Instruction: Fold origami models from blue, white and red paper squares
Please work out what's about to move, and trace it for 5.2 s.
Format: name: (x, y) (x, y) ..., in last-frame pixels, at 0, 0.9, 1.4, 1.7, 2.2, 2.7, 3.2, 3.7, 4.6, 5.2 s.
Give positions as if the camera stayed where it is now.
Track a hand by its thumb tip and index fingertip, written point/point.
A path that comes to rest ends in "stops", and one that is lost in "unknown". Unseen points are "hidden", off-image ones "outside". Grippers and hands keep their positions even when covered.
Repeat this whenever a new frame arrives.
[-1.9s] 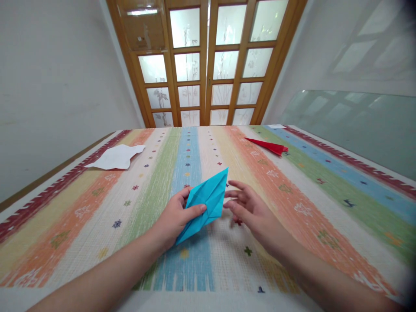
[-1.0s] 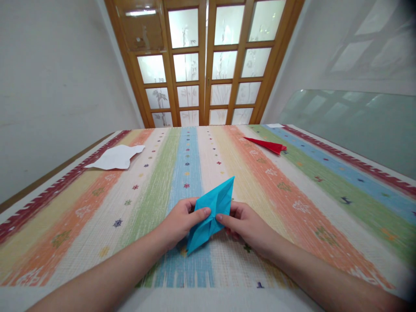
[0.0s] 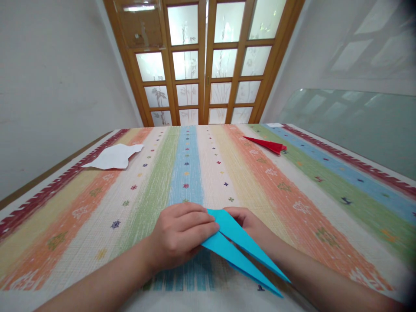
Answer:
blue origami paper: (224, 236) (218, 222) (224, 225) (218, 245) (215, 243) (209, 240) (205, 238) (206, 238) (210, 236) (209, 235)
left hand: (210, 238)/(220, 229) (208, 230)/(222, 219) (221, 264)/(226, 220) (213, 232)/(220, 208) (210, 237)/(220, 212) (207, 231)/(212, 215) (203, 224)/(201, 220) (204, 224)/(203, 219) (207, 236)/(209, 235) (201, 243)/(200, 250)
right hand: (215, 237)/(217, 235) (221, 222)/(213, 221) (219, 224)/(223, 231) (223, 243)/(227, 254) (222, 239)/(214, 234) (219, 242)/(220, 247) (217, 263)/(211, 255) (217, 257)/(210, 255) (214, 237)/(215, 234) (219, 236)/(209, 238)

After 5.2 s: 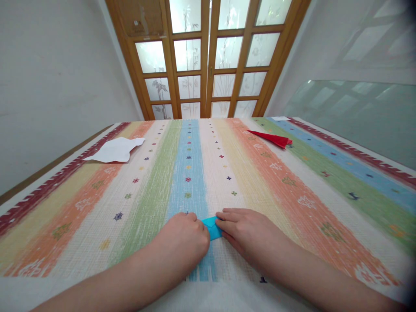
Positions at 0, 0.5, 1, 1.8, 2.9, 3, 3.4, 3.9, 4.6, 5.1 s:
blue origami paper: (212, 228) (215, 227) (217, 227) (204, 230) (224, 209) (222, 210) (221, 213) (217, 220) stops
left hand: (204, 236)/(203, 243) (198, 244)/(197, 247) (197, 243)/(192, 251) (206, 206)/(204, 207) (215, 205)/(209, 199) (220, 211)/(212, 207) (211, 201)/(208, 206) (224, 216)/(208, 211) (218, 211)/(214, 216) (215, 216)/(216, 214)
right hand: (222, 229)/(212, 231) (233, 227)/(233, 233) (230, 228)/(216, 219) (221, 238)/(217, 232) (229, 212)/(239, 208) (227, 214)/(235, 210) (227, 216)/(235, 211) (218, 225)/(215, 215) (217, 214)/(224, 220) (219, 210)/(223, 219)

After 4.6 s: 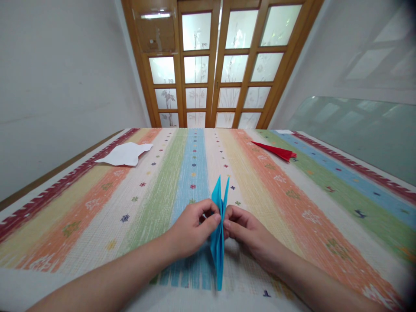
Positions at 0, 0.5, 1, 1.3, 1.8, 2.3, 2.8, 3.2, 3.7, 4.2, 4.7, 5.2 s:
blue origami paper: (219, 228) (219, 226) (218, 220) (216, 220) (219, 219) (220, 219) (220, 224) (222, 227) (225, 229) (225, 230) (221, 228) (213, 221)
left hand: (223, 218)/(219, 223) (220, 223)/(220, 222) (213, 215)/(213, 212) (219, 214)/(217, 213) (220, 215)/(214, 214) (222, 211)/(215, 210) (221, 209)/(214, 206) (220, 213)/(222, 209) (219, 224)/(222, 209) (219, 227)/(225, 223) (222, 223)/(222, 222) (220, 214)/(214, 197)
right hand: (222, 220)/(228, 228) (224, 218)/(227, 227) (223, 216)/(222, 222) (224, 216)/(223, 226) (223, 215)/(223, 214) (221, 217)/(222, 220) (225, 209)/(229, 222) (228, 205)/(229, 220) (227, 206)/(229, 218) (226, 207)/(230, 221) (224, 209)/(227, 224) (220, 217)/(219, 226)

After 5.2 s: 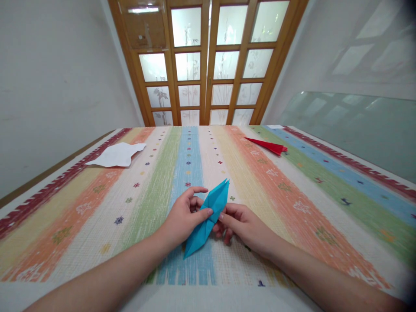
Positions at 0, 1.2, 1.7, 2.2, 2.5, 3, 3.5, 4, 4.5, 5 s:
blue origami paper: (207, 218) (217, 227) (219, 236) (221, 225) (222, 231) (214, 218) (211, 216) (213, 216) (211, 215) (212, 211)
left hand: (214, 210)/(208, 194) (216, 210)/(206, 214) (213, 202)/(205, 216) (212, 215)/(207, 221) (217, 219)/(215, 219) (219, 211)/(219, 207) (215, 208)/(223, 211) (216, 213)/(226, 218) (214, 203)/(218, 213) (213, 202)/(215, 212)
right hand: (214, 213)/(214, 222) (218, 208)/(222, 226) (218, 215)/(225, 235) (220, 204)/(228, 222) (219, 211)/(223, 228) (217, 216)/(220, 223) (221, 216)/(215, 216) (216, 217)/(216, 218) (221, 217)/(215, 213) (220, 213)/(212, 209)

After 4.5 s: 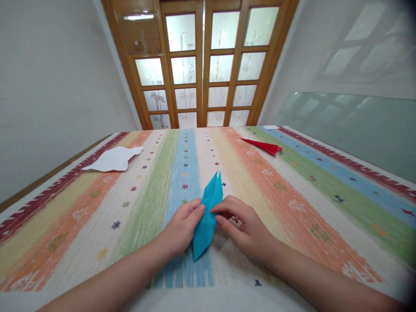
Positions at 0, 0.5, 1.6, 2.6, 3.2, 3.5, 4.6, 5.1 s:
blue origami paper: (207, 217) (209, 213) (212, 218) (215, 202) (213, 211) (213, 210) (221, 208) (222, 209)
left hand: (210, 205)/(214, 215) (209, 203)/(211, 213) (211, 215)/(211, 203) (210, 209)/(207, 195) (212, 208)/(204, 217) (211, 209)/(204, 217) (216, 222)/(217, 217) (212, 220)/(219, 214)
right hand: (217, 218)/(211, 215) (216, 215)/(209, 210) (213, 215)/(212, 208) (211, 215)/(208, 213) (216, 205)/(221, 226) (215, 206)/(221, 219) (222, 215)/(207, 219) (211, 226)/(203, 215)

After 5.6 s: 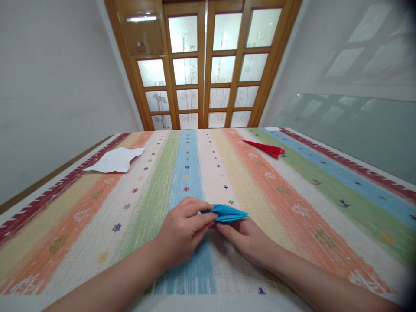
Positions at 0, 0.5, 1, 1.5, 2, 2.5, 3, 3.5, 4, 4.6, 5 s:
blue origami paper: (226, 214) (220, 210) (213, 206) (212, 202) (216, 214) (216, 216) (213, 215) (213, 215) (212, 207) (215, 212) (214, 213)
left hand: (210, 223)/(221, 218) (206, 216)/(210, 204) (214, 214)/(209, 203) (208, 209)/(203, 192) (205, 221)/(217, 220) (209, 221)/(220, 223) (206, 215)/(203, 217) (205, 212)/(204, 215) (209, 213)/(215, 205) (212, 213)/(215, 204) (208, 211)/(209, 193)
right hand: (215, 223)/(207, 219) (215, 220)/(206, 215) (215, 220)/(211, 220) (215, 218)/(222, 214) (218, 212)/(223, 212) (217, 213)/(226, 211) (217, 215)/(216, 200) (214, 221)/(220, 222) (219, 215)/(213, 213) (217, 217)/(226, 221) (218, 215)/(227, 213)

